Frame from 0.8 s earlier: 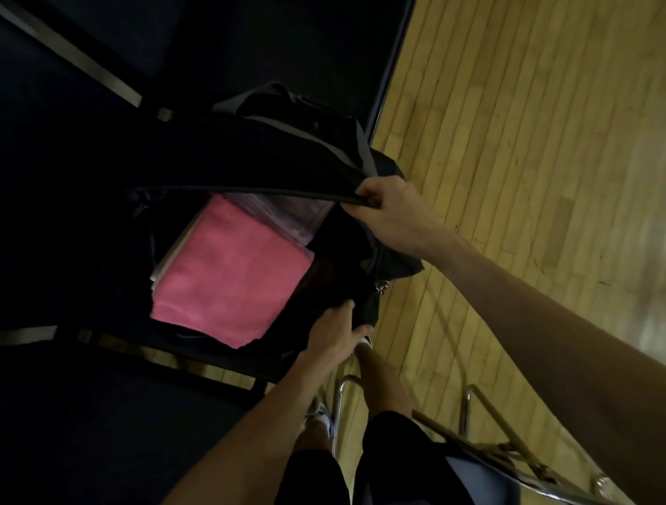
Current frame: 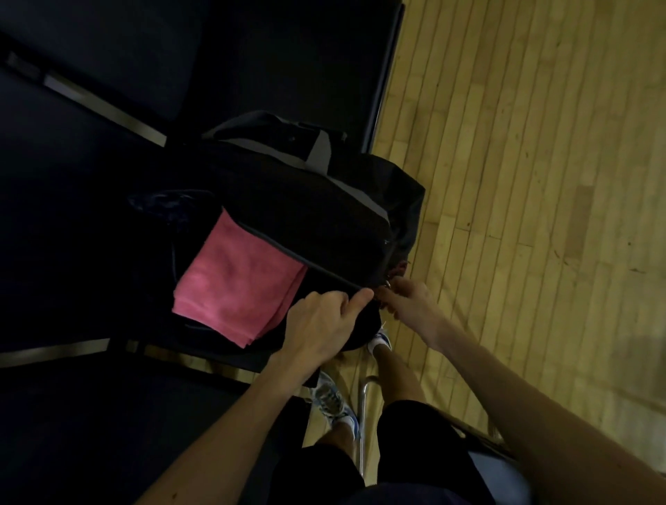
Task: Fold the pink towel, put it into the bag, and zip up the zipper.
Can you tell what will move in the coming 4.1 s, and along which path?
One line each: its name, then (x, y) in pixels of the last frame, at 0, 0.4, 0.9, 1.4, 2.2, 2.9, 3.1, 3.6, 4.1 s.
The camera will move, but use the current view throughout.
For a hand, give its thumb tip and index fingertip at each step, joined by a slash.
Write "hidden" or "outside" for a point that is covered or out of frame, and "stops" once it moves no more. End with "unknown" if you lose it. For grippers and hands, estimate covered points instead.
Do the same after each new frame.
black duffel bag with gray straps: (286, 224) (288, 225) (288, 226) (290, 225) (293, 226) (269, 226) (268, 226) (286, 240) (273, 251)
left hand: (368, 288)/(343, 323) (391, 325)/(385, 297) (381, 305)/(387, 299) (364, 305)/(381, 316) (329, 304)/(321, 328) (318, 303)/(297, 323) (290, 313)/(270, 333) (234, 309)/(222, 330) (227, 296)/(229, 304)
right hand: (376, 287)/(379, 297) (396, 291)/(388, 310) (392, 305)/(385, 312) (399, 296)/(391, 307) (343, 325)/(343, 295) (336, 306)/(340, 286) (331, 319)/(333, 294) (388, 316)/(404, 315) (238, 307)/(241, 282)

